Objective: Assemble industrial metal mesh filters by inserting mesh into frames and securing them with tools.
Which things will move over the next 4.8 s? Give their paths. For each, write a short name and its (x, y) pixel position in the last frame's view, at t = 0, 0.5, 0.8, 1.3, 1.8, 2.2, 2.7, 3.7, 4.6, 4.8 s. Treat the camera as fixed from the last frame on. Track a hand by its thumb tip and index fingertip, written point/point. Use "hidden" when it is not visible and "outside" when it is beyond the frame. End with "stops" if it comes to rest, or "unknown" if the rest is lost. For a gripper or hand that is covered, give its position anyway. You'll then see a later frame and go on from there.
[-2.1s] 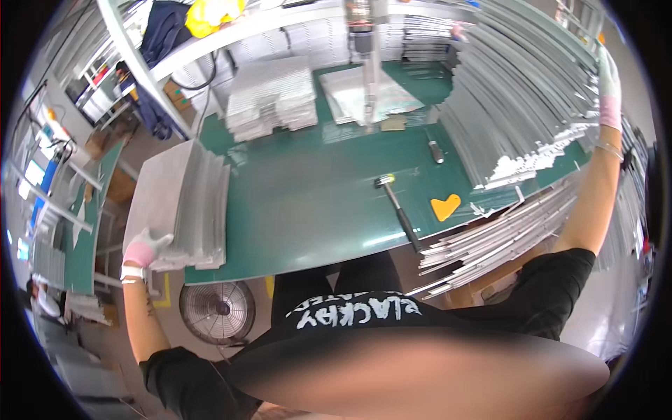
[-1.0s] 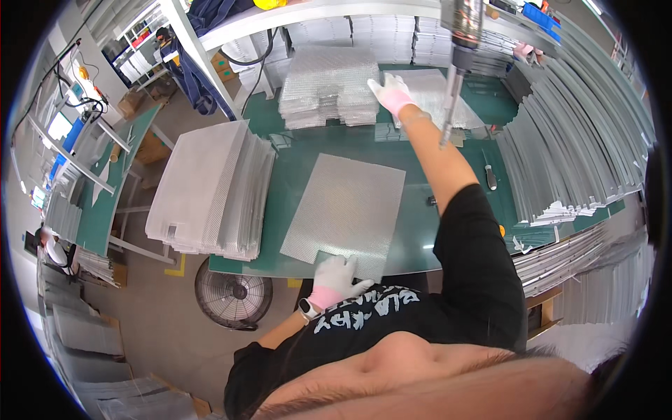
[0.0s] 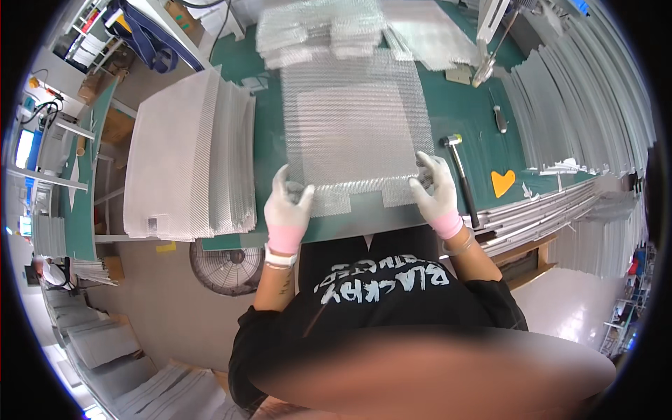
corrugated notched mesh sheet: (355, 121) (355, 143) (354, 144) (355, 142) (368, 138) (368, 138) (368, 138) hidden hidden hidden
shiny notched mesh sheet: (430, 31) (430, 31) (430, 31) (430, 31) (425, 24) (428, 17) (366, 116) (365, 137) (366, 169) (366, 173)
olive-gray latch plate: (459, 75) (459, 75) (459, 75) (459, 75) (459, 75) (459, 75) (459, 75) (451, 110) (388, 256) (383, 249)
left hand: (310, 187)/(287, 167) (324, 198)/(302, 180) (320, 198)/(299, 181) (318, 196)/(300, 169) (321, 196)/(303, 167) (369, 180)/(373, 158) (332, 173)/(306, 145) (337, 176)/(320, 139) (351, 233)/(360, 234) (351, 240)/(359, 237)
right hand: (418, 176)/(422, 151) (407, 186)/(412, 164) (405, 187)/(409, 165) (409, 176)/(410, 159) (443, 37)/(472, 32) (440, 106)/(488, 83) (437, 168)/(463, 129) (439, 112)/(445, 102) (391, 256)/(390, 245) (379, 254)/(374, 246)

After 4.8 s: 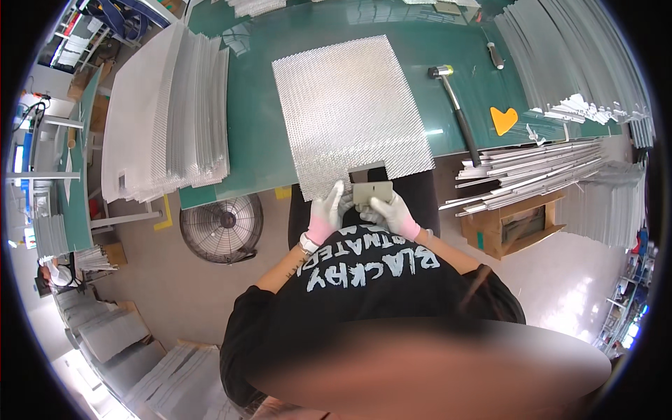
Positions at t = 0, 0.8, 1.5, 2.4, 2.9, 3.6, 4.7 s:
shiny notched mesh sheet: (350, 112) (345, 119) (352, 117) (361, 135) (361, 125) (365, 122) (380, 139)
olive-gray latch plate: (372, 193) (359, 198) (366, 183) (398, 193) (380, 178) (387, 177) (400, 199)
left hand: (338, 186)/(347, 184) (350, 191)/(358, 197) (370, 153)/(374, 126) (395, 175)/(403, 146) (267, 127)/(271, 114) (375, 161)/(384, 132) (386, 188)/(401, 161)
right hand: (369, 201)/(364, 192) (385, 178)/(380, 185) (375, 180)/(362, 189) (409, 169)/(396, 169) (423, 137)/(435, 118) (378, 183)/(367, 193) (401, 183)/(396, 182)

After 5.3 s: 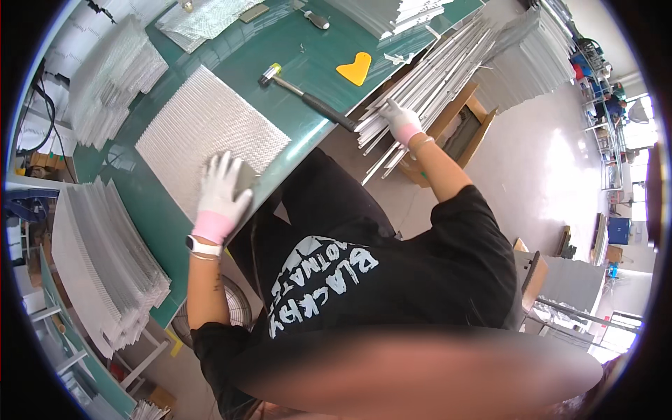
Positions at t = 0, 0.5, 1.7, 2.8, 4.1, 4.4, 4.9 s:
shiny notched mesh sheet: (210, 142) (198, 142) (198, 142) (198, 142) (198, 148) (194, 159) (202, 162)
olive-gray latch plate: (245, 178) (226, 181) (226, 181) (226, 181) (226, 181) (226, 181) (218, 217)
aluminum frame strip: (404, 105) (377, 129) (310, 226) (322, 182) (321, 192) (332, 212) (330, 224)
left hand: (249, 191)/(237, 159) (335, 209)/(336, 194) (177, 267)/(188, 239) (212, 207)/(188, 184) (243, 165)/(250, 159) (273, 196)/(291, 194) (257, 189)/(274, 176)
right hand: (388, 119)/(381, 113) (361, 184)/(351, 180) (420, 197)/(413, 181) (226, 93)/(231, 88) (257, 142)/(258, 129) (275, 170)/(262, 143) (280, 185)/(267, 150)

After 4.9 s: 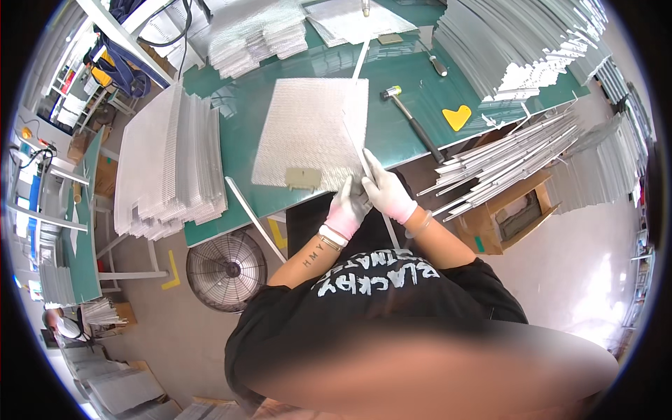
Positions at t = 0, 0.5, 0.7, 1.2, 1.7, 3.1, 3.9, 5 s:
shiny notched mesh sheet: (313, 131) (300, 108) (313, 101) (308, 114) (300, 115) outside (258, 21) (225, 31)
olive-gray latch plate: (303, 178) (302, 145) (311, 138) (311, 149) (319, 152) (279, 62) (298, 116) hidden
aluminum frame strip: (391, 231) (391, 225) (398, 227) (405, 215) (411, 206) (315, 157) (310, 147) (358, 60)
left hand: (344, 176)/(361, 174) (348, 131)/(355, 124) (350, 122)/(358, 118) (358, 136)/(369, 132) (263, 171)/(262, 155) (214, 94)/(203, 81) (220, 111)/(208, 92) (230, 149)/(231, 139)
right hand: (366, 180)/(369, 148) (375, 164)/(369, 148) (380, 167)/(373, 151) (361, 126)/(361, 119) (363, 129)/(362, 127) (360, 36)/(378, 49) (375, 40)/(372, 24) (398, 51)/(390, 54)

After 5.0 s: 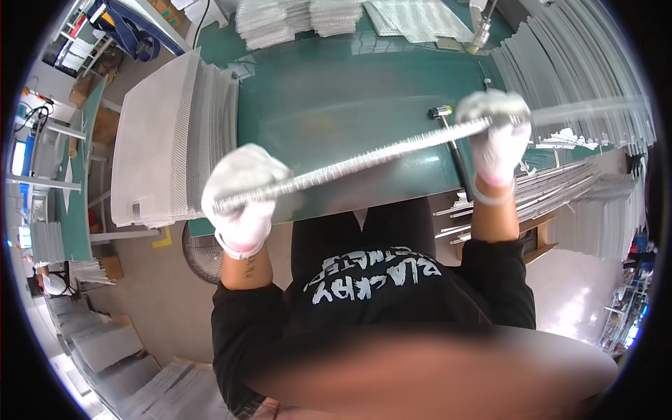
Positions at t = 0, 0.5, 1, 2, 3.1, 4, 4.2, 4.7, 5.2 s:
shiny notched mesh sheet: (362, 163) (381, 235) (373, 232) (338, 108) (343, 120) (333, 149) (327, 152) (309, 136) (323, 139)
olive-gray latch plate: hidden (349, 170) (351, 172) (349, 162) (353, 168) (346, 189) (335, 198) (325, 192) (334, 192)
aluminum frame strip: (462, 133) (400, 147) (401, 148) (407, 154) (411, 158) (314, 93) (292, 94) (276, 73) (283, 78)
left hand: (270, 204)/(269, 184) (316, 211)/(328, 184) (295, 196)/(313, 179) (318, 174)/(274, 157) (221, 118)/(215, 107) (250, 130)/(234, 116) (241, 122)/(186, 112) (222, 101)/(191, 91) (231, 104)/(195, 85)
right hand: (498, 122)/(485, 116) (500, 239)/(483, 222) (499, 235)/(477, 222) (442, 57)/(460, 79) (447, 65)/(478, 38) (384, 98)/(322, 76) (387, 96)/(315, 87) (378, 80)/(312, 62) (372, 88)/(316, 68)

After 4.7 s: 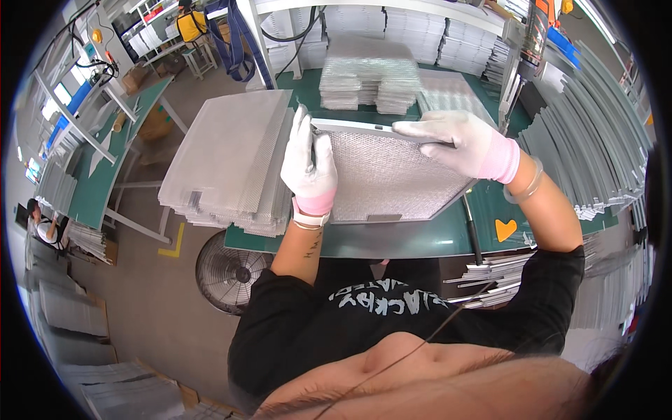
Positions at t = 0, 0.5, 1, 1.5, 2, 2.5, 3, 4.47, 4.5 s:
shiny notched mesh sheet: (383, 176) (390, 181) (356, 163) (395, 167) (395, 169) (397, 166) (400, 161) stops
olive-gray latch plate: (384, 217) (389, 221) (367, 186) (346, 155) (348, 154) (353, 152) (357, 146) (368, 141) (365, 144)
aluminum frame strip: (373, 128) (375, 133) (359, 139) (408, 139) (407, 143) (410, 138) stops
black-handled mallet with yellow tip: (470, 223) (470, 223) (470, 223) (591, 200) (510, 218) (498, 205) stops
power screwdriver with gray feeder: (528, 47) (528, 47) (528, 47) (528, 47) (528, 47) (531, 102) (523, 99) (525, 112) (526, 110)
left hand: (325, 135)/(307, 118) (325, 141)/(305, 116) (468, 172)/(489, 168) (484, 185)/(491, 145) (479, 188)/(490, 156) (485, 185)/(474, 181) (484, 176)/(481, 170) (482, 187)/(477, 178) (482, 190)/(477, 181)
right hand: (433, 149)/(399, 128) (429, 153)/(403, 132) (470, 238)/(477, 227) (562, 240)/(578, 203) (509, 247)/(511, 217) (530, 30)/(542, 9) (557, 22)/(553, 22) (535, 79)/(517, 49) (546, 65)/(523, 38)

